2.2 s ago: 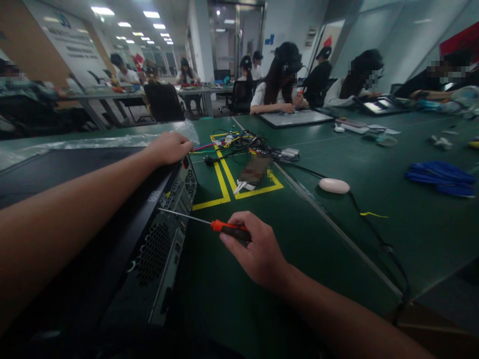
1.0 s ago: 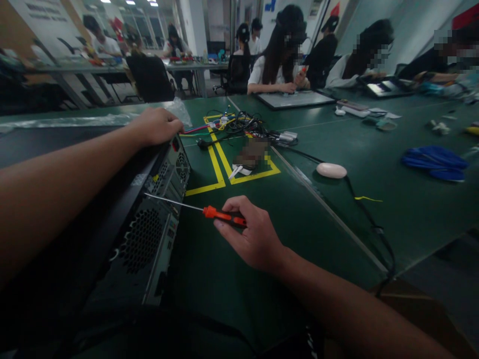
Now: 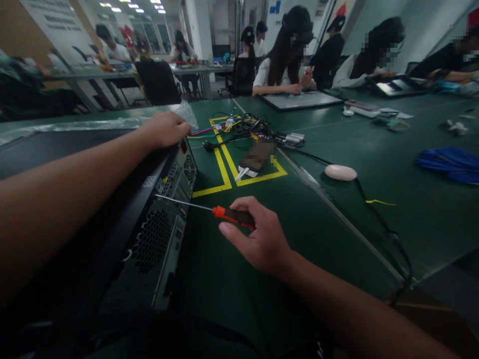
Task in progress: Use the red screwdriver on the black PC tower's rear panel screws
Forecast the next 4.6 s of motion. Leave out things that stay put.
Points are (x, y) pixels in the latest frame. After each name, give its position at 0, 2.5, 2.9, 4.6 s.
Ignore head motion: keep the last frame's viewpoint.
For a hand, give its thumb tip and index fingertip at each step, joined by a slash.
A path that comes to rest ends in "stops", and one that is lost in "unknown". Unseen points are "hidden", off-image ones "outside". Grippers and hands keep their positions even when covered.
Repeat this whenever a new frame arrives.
right hand: (225, 223)/(229, 215) (232, 215)/(229, 215) (231, 225)/(232, 213) (237, 210)/(234, 203)

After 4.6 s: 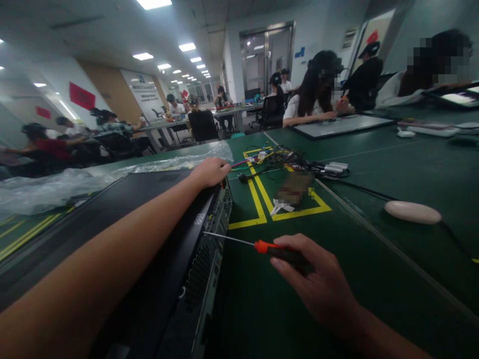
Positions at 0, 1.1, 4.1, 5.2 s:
right hand: (277, 256)/(273, 248) (274, 264)/(273, 252) (273, 265)/(273, 258) (270, 262)/(270, 256)

